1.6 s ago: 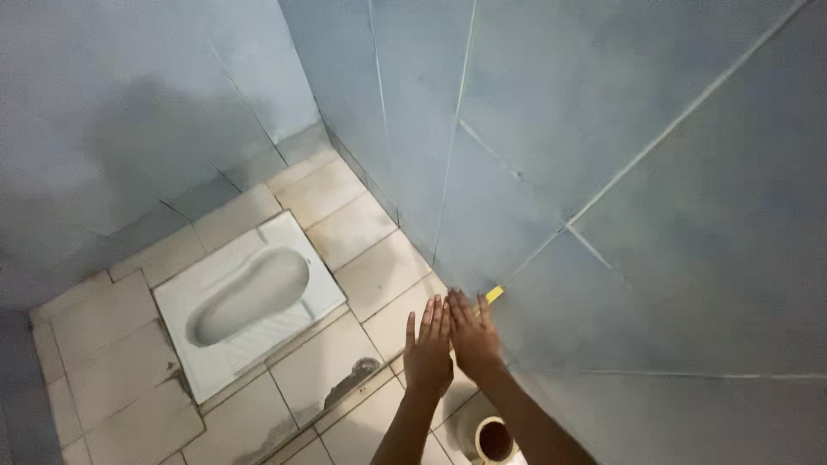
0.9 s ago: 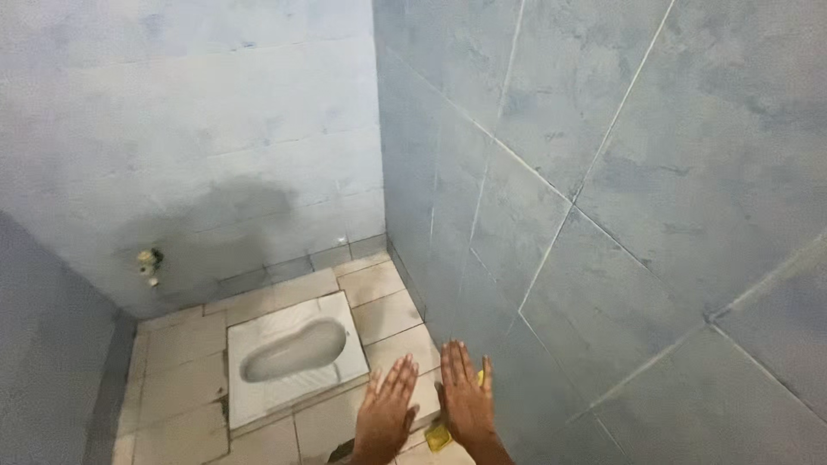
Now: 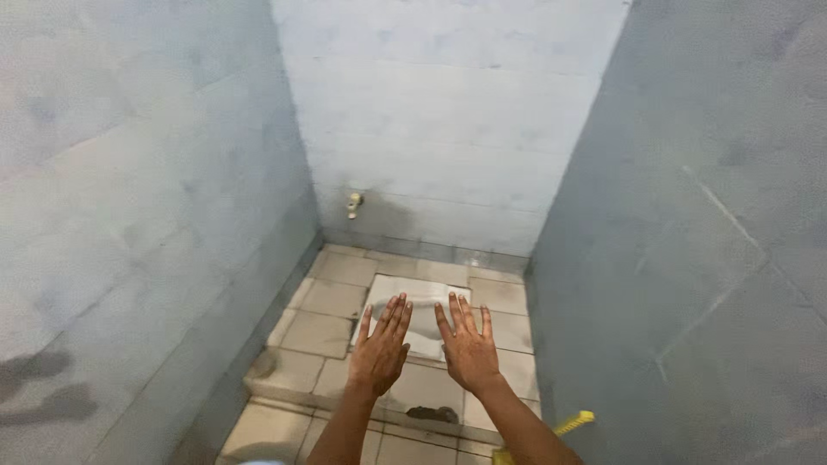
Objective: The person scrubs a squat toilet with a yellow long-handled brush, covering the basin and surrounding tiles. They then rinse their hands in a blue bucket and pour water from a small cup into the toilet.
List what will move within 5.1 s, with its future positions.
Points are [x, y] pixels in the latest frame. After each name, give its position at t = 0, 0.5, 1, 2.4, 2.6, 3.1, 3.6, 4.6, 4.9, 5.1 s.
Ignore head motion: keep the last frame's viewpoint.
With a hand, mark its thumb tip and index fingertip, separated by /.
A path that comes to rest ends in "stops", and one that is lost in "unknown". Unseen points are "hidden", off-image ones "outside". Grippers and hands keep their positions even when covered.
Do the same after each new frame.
small blue plastic mug: hidden hidden hidden outside outside outside outside outside outside [225, 457]
left hand: [407, 346]/[407, 304] [336, 375]/[332, 334] [219, 452]/[205, 405] outside outside outside outside outside outside outside
right hand: [446, 344]/[438, 305] [391, 359]/[367, 322] [304, 399]/[269, 361] [245, 448]/outside outside outside outside outside outside outside

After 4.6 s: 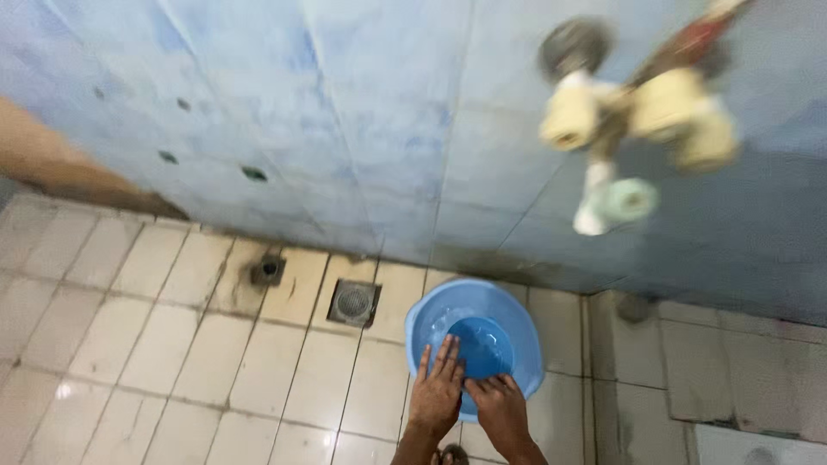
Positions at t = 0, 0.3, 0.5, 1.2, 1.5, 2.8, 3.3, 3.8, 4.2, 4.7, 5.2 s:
small blue plastic mug: [478, 351] [521, 379] [540, 380] outside outside hidden hidden hidden hidden hidden hidden
left hand: [459, 382]/[460, 357] [477, 397]/[470, 398] [496, 389]/[492, 391] outside outside outside outside outside unknown
right hand: [482, 394]/[472, 384] [511, 418]/[503, 411] [525, 419]/[519, 408] outside outside outside outside unknown

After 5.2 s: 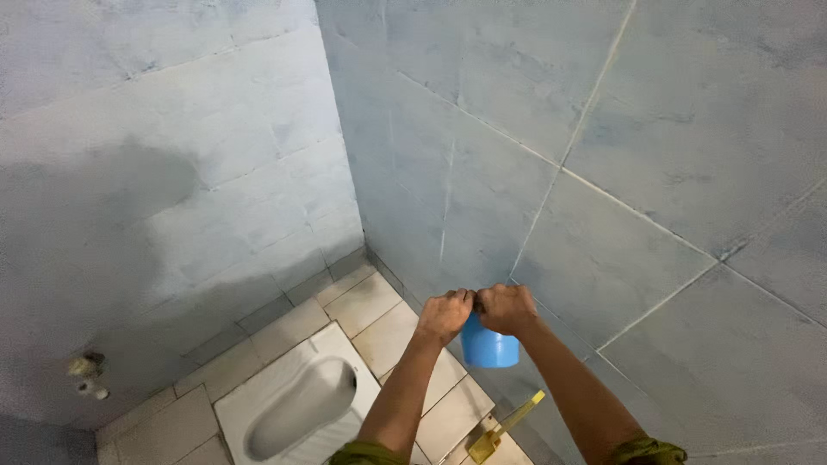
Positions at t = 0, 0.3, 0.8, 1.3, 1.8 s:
small blue plastic mug: [490, 340] [475, 329] [457, 308] [435, 278] [415, 240]
left hand: [460, 307]/[464, 299] [444, 296]/[450, 287] [429, 278]/[434, 268] [411, 248]/[412, 242] [393, 212]/[399, 204]
right hand: [481, 308]/[483, 307] [464, 295]/[471, 295] [449, 279]/[453, 277] [427, 246]/[432, 245] [409, 210]/[418, 211]

